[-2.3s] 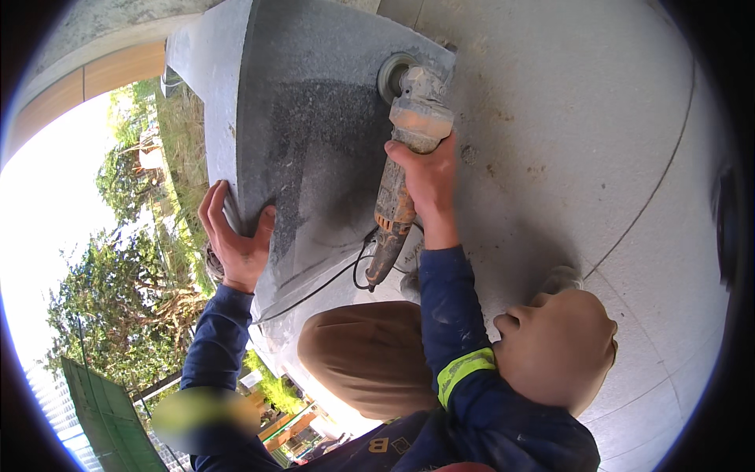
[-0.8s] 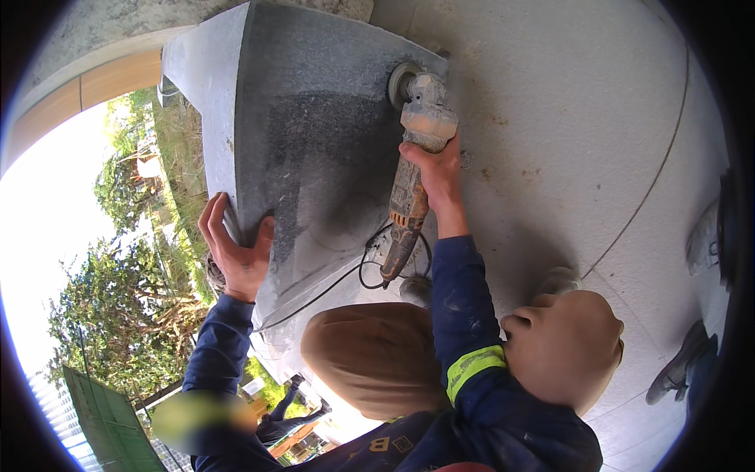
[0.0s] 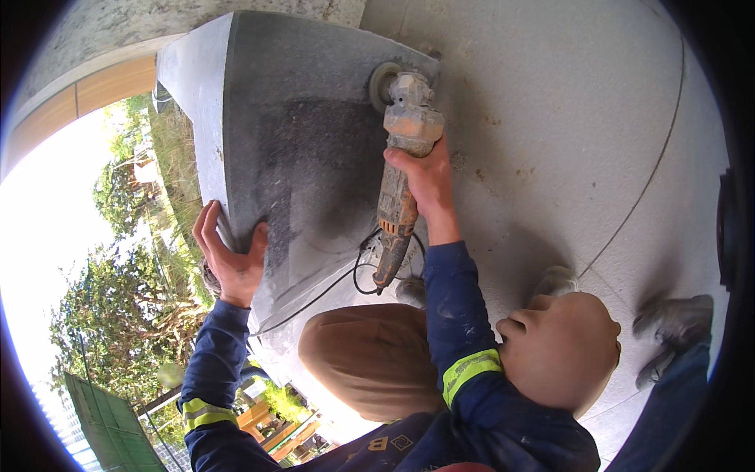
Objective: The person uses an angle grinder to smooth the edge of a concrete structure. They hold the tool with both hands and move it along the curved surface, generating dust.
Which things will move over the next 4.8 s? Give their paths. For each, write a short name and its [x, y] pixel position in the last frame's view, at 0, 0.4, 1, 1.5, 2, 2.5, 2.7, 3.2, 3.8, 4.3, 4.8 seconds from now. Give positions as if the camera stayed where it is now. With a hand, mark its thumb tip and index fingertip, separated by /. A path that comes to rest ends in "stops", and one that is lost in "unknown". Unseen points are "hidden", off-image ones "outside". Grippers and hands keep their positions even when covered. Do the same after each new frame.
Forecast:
dusty orange corded angle grinder: [403, 168] [413, 162] [414, 161] [408, 162] [404, 155] [404, 157] [412, 150] [409, 149] [408, 162] [406, 163] [397, 161]
right hand: [388, 150]/[412, 123] [399, 135]/[423, 118] [401, 135]/[423, 118] [397, 137]/[424, 127] [394, 130]/[426, 118] [395, 132]/[424, 119] [403, 124]/[431, 114] [399, 124]/[429, 112] [398, 135]/[426, 124] [393, 139]/[421, 123] [384, 140]/[415, 119]

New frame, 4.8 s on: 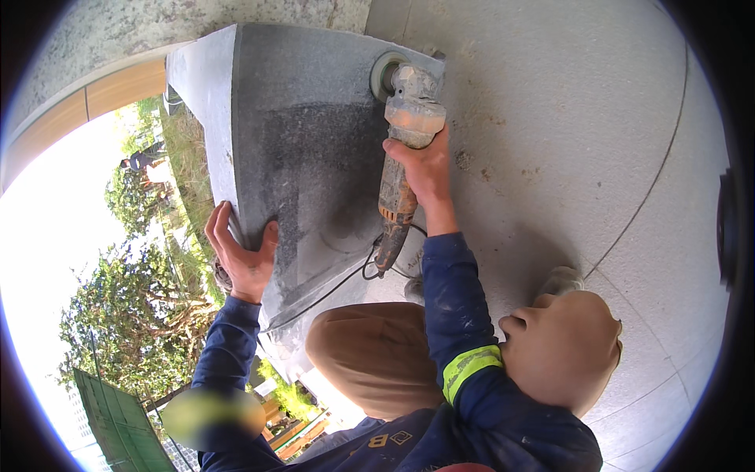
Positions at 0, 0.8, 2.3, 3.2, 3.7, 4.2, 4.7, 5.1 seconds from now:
dusty orange corded angle grinder: [403, 160] [412, 160] [410, 165] [402, 172] [403, 181] [402, 178] [408, 174] [394, 175]
right hand: [390, 140]/[421, 119] [400, 137]/[432, 123] [396, 145]/[429, 129] [384, 156]/[424, 135] [389, 165]/[426, 144] [385, 162]/[424, 142] [391, 157]/[430, 139] [373, 164]/[415, 138]

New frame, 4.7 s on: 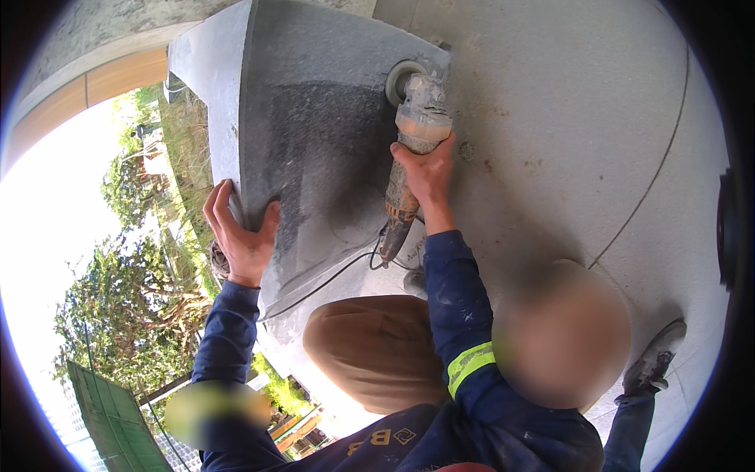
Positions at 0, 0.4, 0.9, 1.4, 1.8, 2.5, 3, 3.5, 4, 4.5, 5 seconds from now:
dusty orange corded angle grinder: [410, 162] [397, 162] [411, 171] [420, 169] [410, 161] [409, 179] [413, 176] [400, 173] [398, 167] stops
left hand: [270, 206]/[226, 181] [271, 205]/[226, 182] [271, 205]/[225, 181] [270, 206]/[225, 183] [271, 207]/[225, 183] [274, 207]/[231, 185] [422, 245]/[390, 209] [416, 231]/[382, 205] stops
right hand: [394, 144]/[432, 128] [377, 150]/[418, 126] [396, 149]/[432, 134] [404, 147]/[441, 132] [395, 144]/[431, 126] [398, 161]/[422, 140] [398, 167]/[422, 146] [386, 160]/[412, 138] [383, 155]/[409, 134] stops

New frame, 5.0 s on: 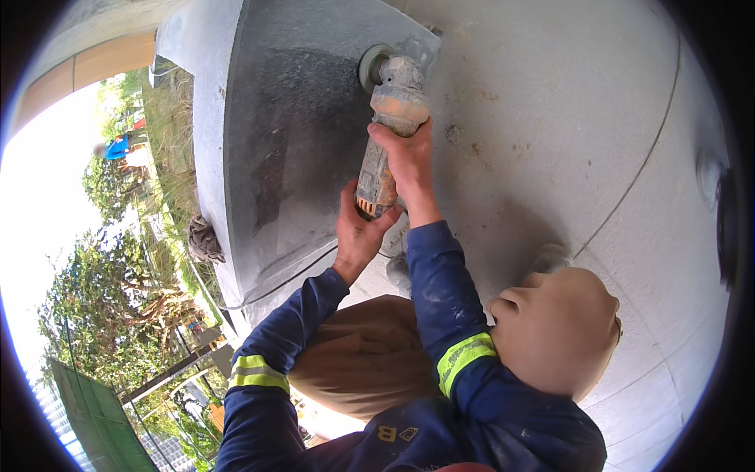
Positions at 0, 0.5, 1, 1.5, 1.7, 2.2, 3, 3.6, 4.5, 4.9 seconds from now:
dusty orange corded angle grinder: [387, 144] [372, 152] [377, 147] [390, 149] [394, 137] [390, 145] [401, 133] [402, 142] [402, 133] [404, 130]
left hand: [398, 211]/[363, 182] [386, 218]/[350, 189] [388, 213]/[352, 185] [401, 212]/[362, 186] [401, 207]/[363, 180] [403, 210]/[365, 183] [414, 198]/[373, 172] [408, 208]/[375, 191] [405, 201]/[373, 188] [407, 198]/[372, 184]
right hand: [371, 127]/[401, 113] [356, 134]/[390, 120] [362, 127]/[393, 114] [375, 128]/[403, 115] [379, 121]/[406, 112] [376, 126]/[404, 115] [389, 117]/[412, 106] [391, 117]/[415, 107] [392, 111]/[414, 102] [392, 107]/[415, 101]

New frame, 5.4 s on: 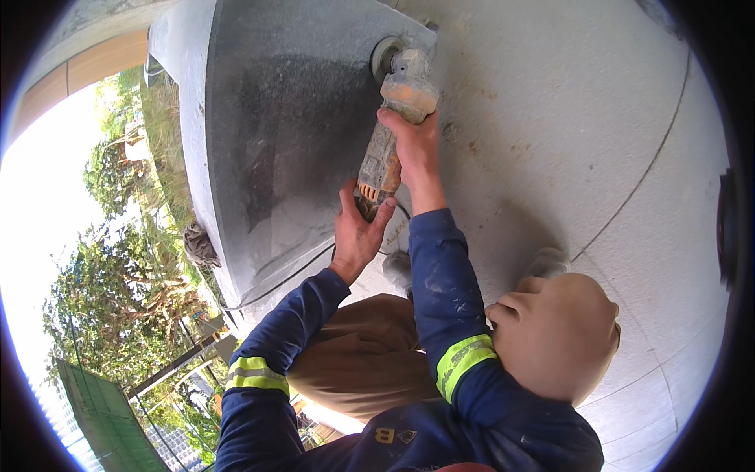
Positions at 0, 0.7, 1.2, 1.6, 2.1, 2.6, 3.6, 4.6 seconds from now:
dusty orange corded angle grinder: [392, 133] [384, 148] [388, 133] [428, 163] [453, 167] [460, 165] [418, 170] [419, 147]
left hand: [391, 201]/[355, 181] [387, 213]/[348, 191] [393, 201]/[354, 180] [416, 238]/[377, 200] [437, 241]/[405, 195] [431, 243]/[416, 182] [415, 240]/[398, 201] [254, 174]/[195, 140]
right hand: [381, 111]/[407, 99] [372, 126]/[397, 110] [379, 110]/[403, 96] [438, 140]/[422, 132] [461, 124]/[465, 116] [471, 144]/[470, 116] [421, 134]/[432, 122] [413, 120]/[438, 106]

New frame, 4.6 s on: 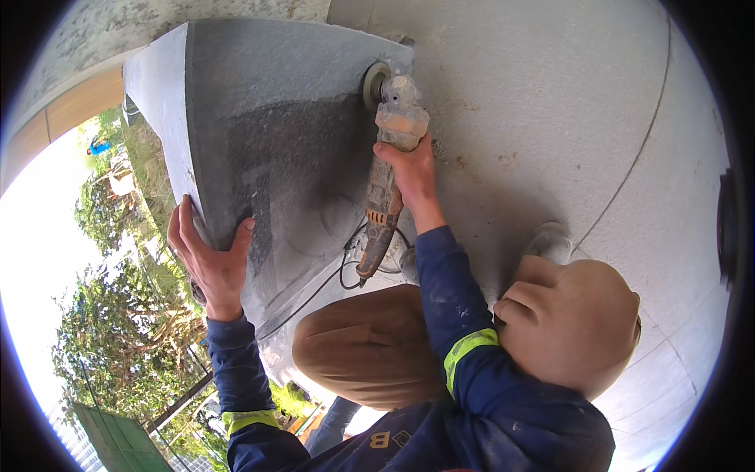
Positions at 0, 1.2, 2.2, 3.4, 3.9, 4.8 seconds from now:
left hand: [239, 220]/[181, 198] [244, 221]/[189, 199] [243, 230]/[188, 208] [243, 235]/[189, 215] [245, 240]/[190, 220] [243, 231]/[185, 212]
right hand: [379, 145]/[403, 125] [379, 138]/[406, 126] [380, 136]/[408, 123] [380, 131]/[413, 120] [384, 128]/[416, 121] [378, 136]/[411, 127]

